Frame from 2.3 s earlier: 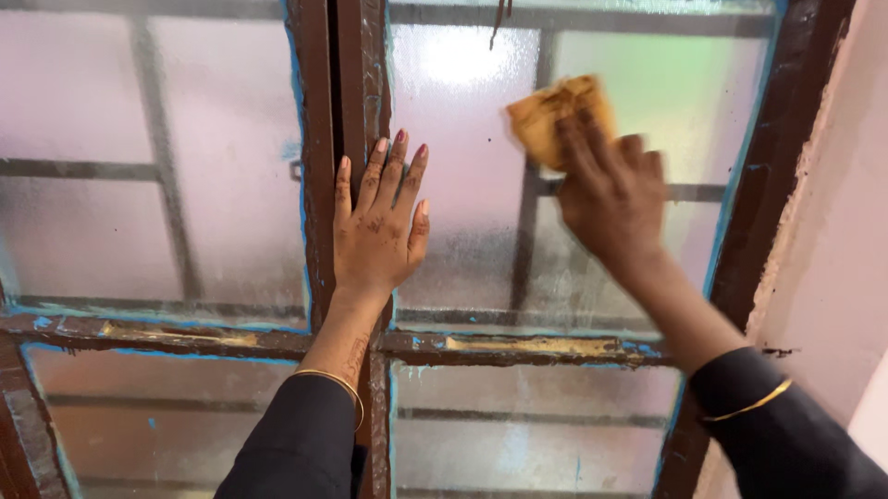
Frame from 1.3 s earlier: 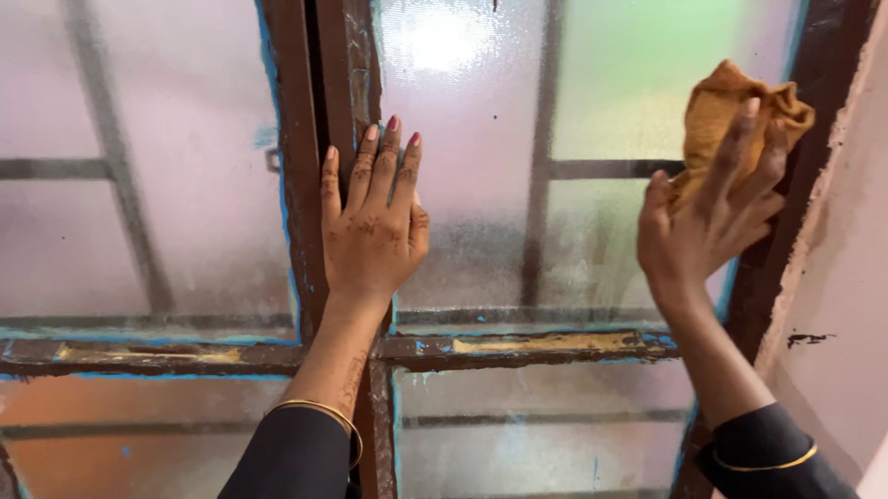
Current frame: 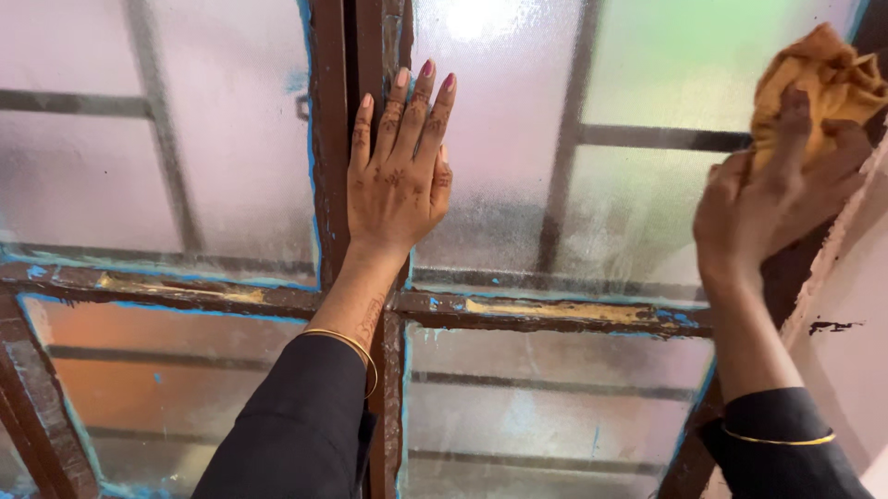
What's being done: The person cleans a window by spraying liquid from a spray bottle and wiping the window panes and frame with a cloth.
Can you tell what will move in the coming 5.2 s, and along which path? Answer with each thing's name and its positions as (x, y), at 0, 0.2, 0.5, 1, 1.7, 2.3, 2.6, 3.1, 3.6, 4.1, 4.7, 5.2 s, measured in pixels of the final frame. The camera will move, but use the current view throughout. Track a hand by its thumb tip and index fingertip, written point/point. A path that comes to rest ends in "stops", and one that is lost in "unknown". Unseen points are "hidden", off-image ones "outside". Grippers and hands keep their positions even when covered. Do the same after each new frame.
yellow-orange cloth: (816, 100) (694, 94) (492, 135) (787, 152) (563, 165) (558, 178) (550, 190) (553, 194) (558, 195) (554, 193) (544, 198) (482, 250)
left hand: (432, 151)/(450, 81) (428, 149)/(435, 78) (424, 144)/(428, 73) (428, 152)/(436, 80) (424, 154)/(430, 92) (449, 183)/(429, 137) (446, 207)/(429, 156) (441, 216)/(431, 163) (441, 218)/(433, 165) (441, 217)/(433, 166) (446, 235)/(432, 181) (438, 250)/(430, 187)
right hand: (751, 180)/(785, 109) (661, 154)/(670, 90) (499, 207)/(470, 152) (728, 216)/(760, 161) (544, 223)/(536, 171) (549, 235)/(537, 188) (541, 243)/(529, 202) (542, 248)/(530, 202) (544, 244)/(534, 199) (539, 248)/(530, 203) (531, 251)/(522, 210) (502, 310)/(471, 282)

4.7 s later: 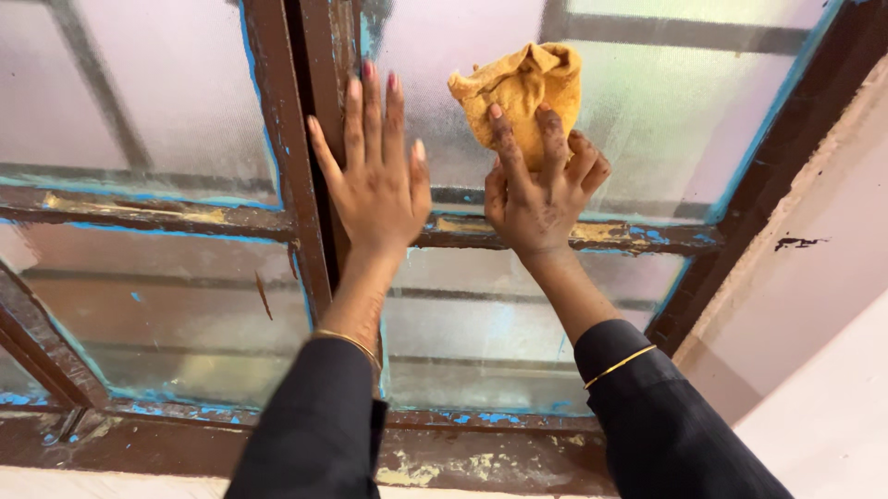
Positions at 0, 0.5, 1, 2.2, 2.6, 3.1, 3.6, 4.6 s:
yellow-orange cloth: (520, 100) (454, 160) (541, 203) (574, 214) (540, 209) outside outside outside
left hand: (413, 143)/(395, 80) (405, 161)/(393, 87) (402, 153)/(397, 90) stops
right hand: (505, 161)/(495, 115) (475, 224)/(441, 195) (570, 236)/(553, 229) (624, 226)/(576, 240) (575, 209)/(523, 234) (568, 44)/(526, 5) outside outside

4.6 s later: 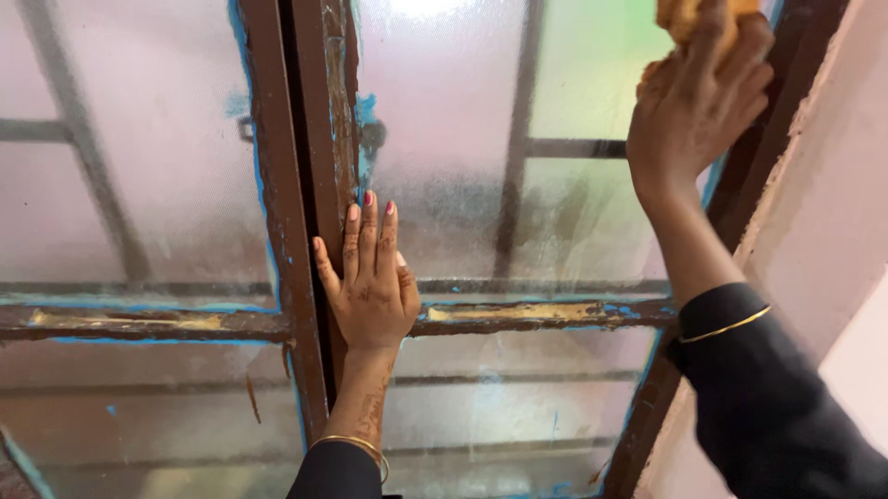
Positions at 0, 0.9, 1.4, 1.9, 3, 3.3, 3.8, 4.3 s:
yellow-orange cloth: (701, 24) (684, 236) (663, 311) (618, 345) (641, 353) (526, 357) (582, 347) (633, 390)
left hand: (391, 257)/(389, 205) (411, 283)/(397, 232) (419, 307)/(406, 264) (428, 355)/(407, 319) (425, 356)/(404, 318) stops
right hand: (682, 73)/(695, 7) (653, 279)/(673, 241) (637, 345)/(651, 321) (591, 362)/(627, 340) (621, 380)/(646, 346) (516, 379)/(528, 349) (579, 379)/(583, 341) (601, 418)/(641, 389)

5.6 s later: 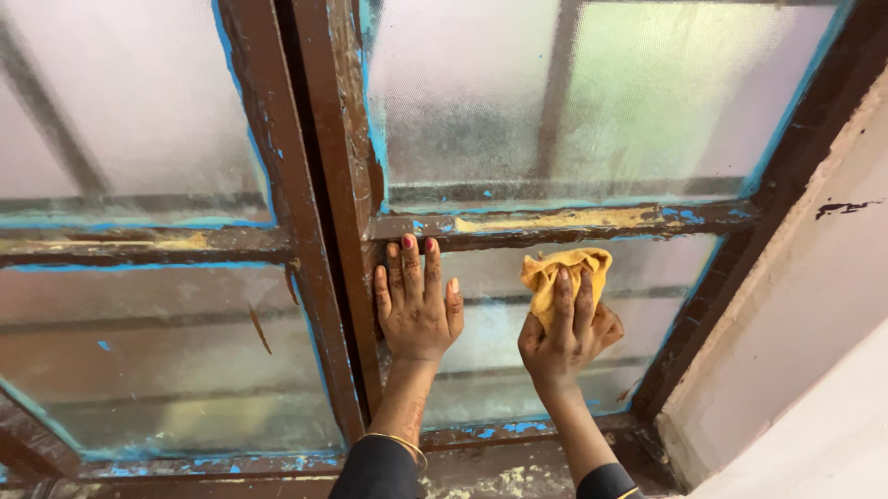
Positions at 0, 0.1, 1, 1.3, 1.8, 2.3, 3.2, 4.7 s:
yellow-orange cloth: (566, 283) (565, 285) (555, 294) (551, 303) (548, 304) (535, 294) (401, 336) (421, 327)
left hand: (451, 281)/(429, 240) (451, 282)/(429, 240) (449, 281)/(425, 241) (448, 282)/(422, 244) (449, 283)/(425, 243) (401, 275)/(402, 236) (353, 323)/(332, 286) (352, 332)/(333, 295)
right hand: (542, 307)/(565, 271) (542, 308)/(564, 275) (539, 319)/(554, 287) (536, 329)/(548, 295) (535, 331)/(545, 297) (504, 322)/(533, 282) (414, 358)/(390, 335) (432, 337)/(401, 330)

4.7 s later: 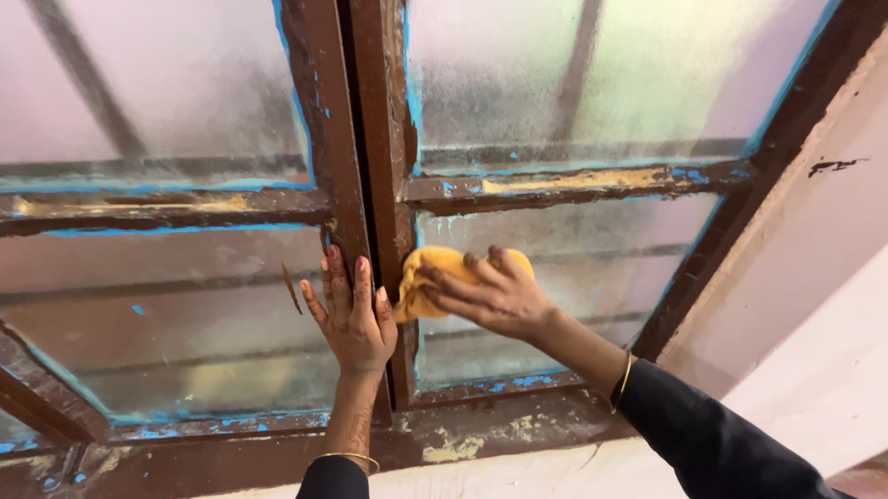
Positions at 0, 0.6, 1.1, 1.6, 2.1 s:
yellow-orange cloth: (447, 283) (480, 231) (582, 227) (673, 216) (674, 257)
right hand: (456, 293)/(429, 286) (515, 241)/(485, 229) (596, 249)/(592, 221) (646, 255)/(689, 205) (628, 283)/(688, 256)

